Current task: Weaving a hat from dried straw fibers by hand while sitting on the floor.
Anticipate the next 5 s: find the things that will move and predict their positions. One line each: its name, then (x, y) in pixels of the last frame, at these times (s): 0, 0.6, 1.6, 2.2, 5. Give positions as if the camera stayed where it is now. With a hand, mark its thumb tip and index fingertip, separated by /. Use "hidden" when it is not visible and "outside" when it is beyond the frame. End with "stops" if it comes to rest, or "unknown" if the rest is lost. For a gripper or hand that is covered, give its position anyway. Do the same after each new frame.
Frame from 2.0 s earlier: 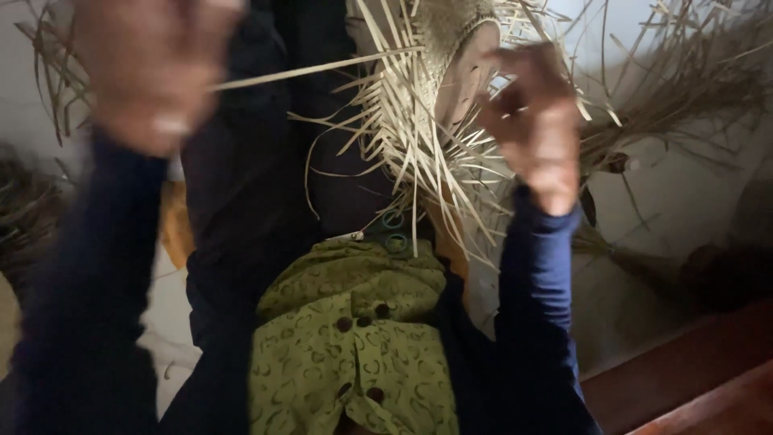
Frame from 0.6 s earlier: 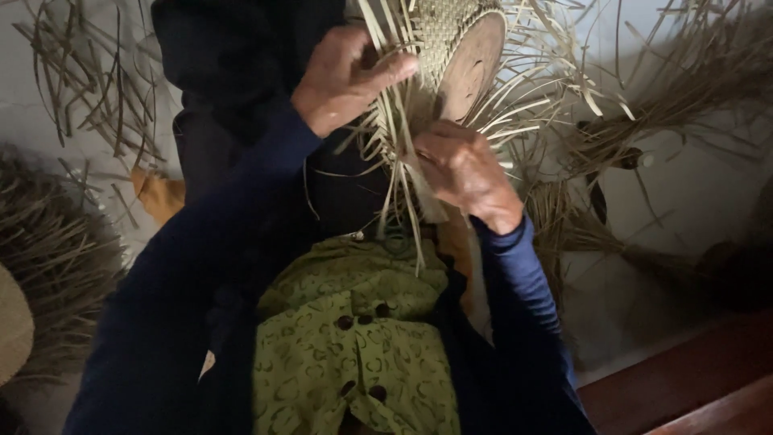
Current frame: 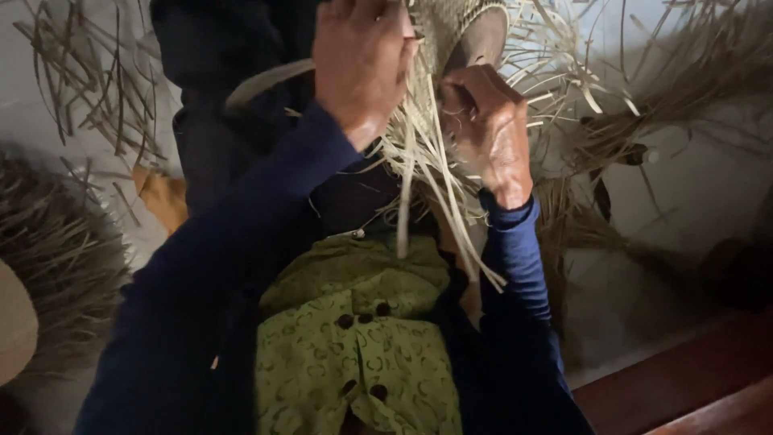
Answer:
partly woven straw hat on a wooden mold: (444, 60) (437, 66) (437, 63) (433, 70) (438, 79)
left hand: (407, 37)/outside (374, 61)/(366, 54) (381, 64)/(388, 56) (379, 62)/(385, 54) (408, 48)/(416, 28)
right hand: (444, 94)/(445, 85) (432, 50)/(396, 39) (452, 78)/(441, 6) (451, 80)/outside (414, 48)/(421, 33)

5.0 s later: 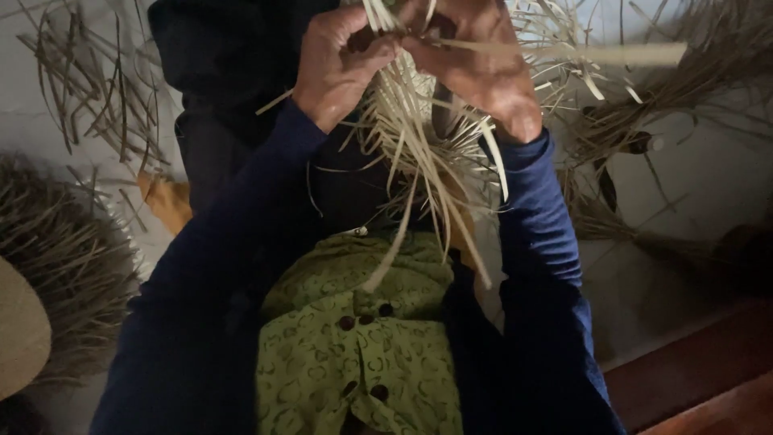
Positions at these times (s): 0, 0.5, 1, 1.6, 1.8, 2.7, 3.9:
partly woven straw hat on a wooden mold: (425, 75) (425, 72) (423, 74) (423, 73) (423, 74) (431, 68) (444, 63)
left hand: (394, 45)/(401, 25) (405, 39)/(406, 25) (400, 36)/(395, 38) (391, 38)/(398, 29) (400, 36)/(399, 31) (408, 52)/(401, 30) (398, 20)/(401, 7)
right hand: (399, 44)/(403, 29) (416, 10)/(418, 6) outside (443, 72)/(425, 71) (413, 48)/(417, 57) (440, 53)/(430, 46) (336, 97)/(325, 100)

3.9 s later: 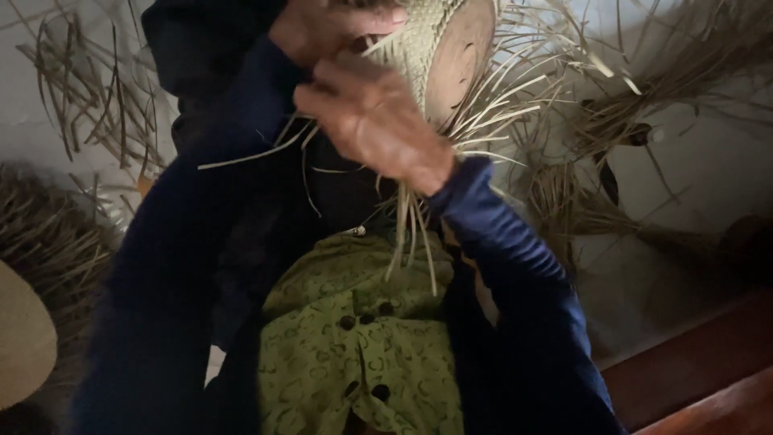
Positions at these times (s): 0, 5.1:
left hand: (388, 18)/(391, 5) (404, 21)/(401, 16)

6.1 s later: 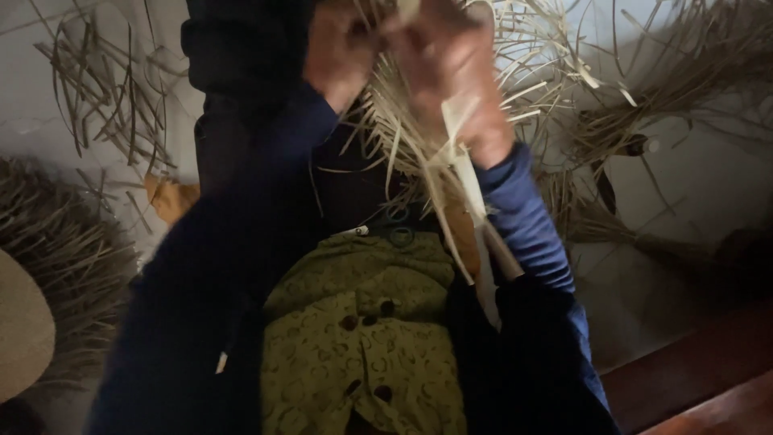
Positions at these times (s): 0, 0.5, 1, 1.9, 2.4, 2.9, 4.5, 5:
left hand: (393, 24)/(392, 10) (370, 57)/(367, 35) (369, 50)/(371, 45) (389, 45)/(381, 36) (388, 40)/(383, 47) (394, 37)/(385, 42) (392, 32)/(386, 26) (400, 28)/(388, 23)
right hand: (389, 42)/(382, 38) (352, 115)/(315, 84) (388, 56)/(384, 31) (481, 33)/outside (400, 15)/(401, 9) (395, 21)/(404, 5) (476, 55)/(470, 21) (402, 42)/(414, 16)

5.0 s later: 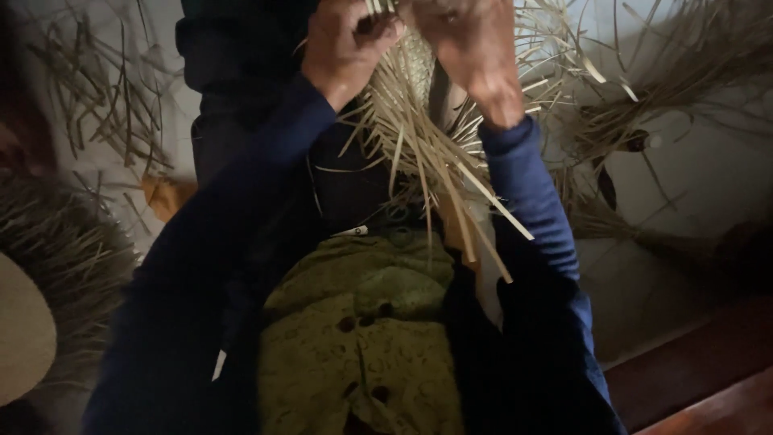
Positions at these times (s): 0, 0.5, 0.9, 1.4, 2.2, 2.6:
left hand: (397, 30)/(384, 25) (394, 29)/(393, 26) (400, 40)/(391, 25) (409, 31)/(386, 18) (367, 47)/(357, 46) (373, 40)/(369, 43)
right hand: (399, 44)/(410, 18) (410, 70)/(398, 65) (421, 47)/(414, 25) (433, 19)/(420, 1) (344, 115)/(308, 109) (466, 83)/outside

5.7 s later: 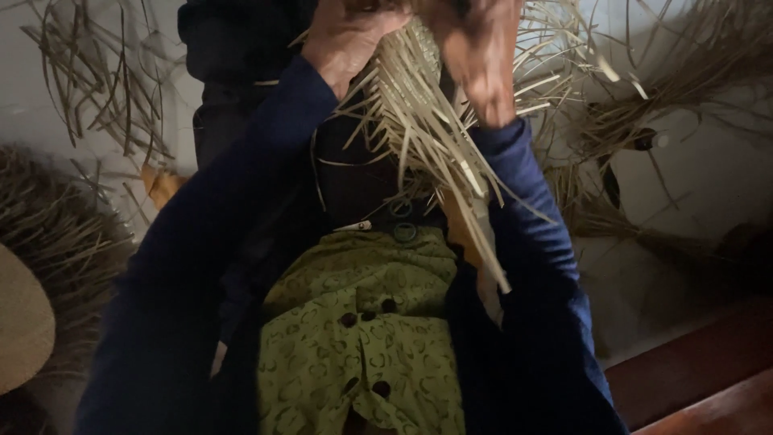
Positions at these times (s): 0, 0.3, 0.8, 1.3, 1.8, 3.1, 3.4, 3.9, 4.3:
partly woven straw hat on a wooden mold: (432, 65) (437, 56) (446, 39) (449, 36) (451, 24) (427, 17) (428, 11) (415, 9) (420, 30)
left hand: (406, 19)/(397, 2) (402, 21)/(394, 14) outside outside/(397, 4) (404, 33)/(406, 8) (346, 46)/(350, 34) (369, 112)/(356, 94) (205, 146)/(205, 149) (337, 108)/(321, 53)
right hand: (439, 19)/(458, 24) (414, 74)/(404, 55) (401, 106)/(380, 79) (415, 104)/(397, 84) (486, 33)/(514, 2) (471, 25)/outside (378, 132)/(380, 38) (411, 146)/(414, 76) (404, 219)/(387, 191)

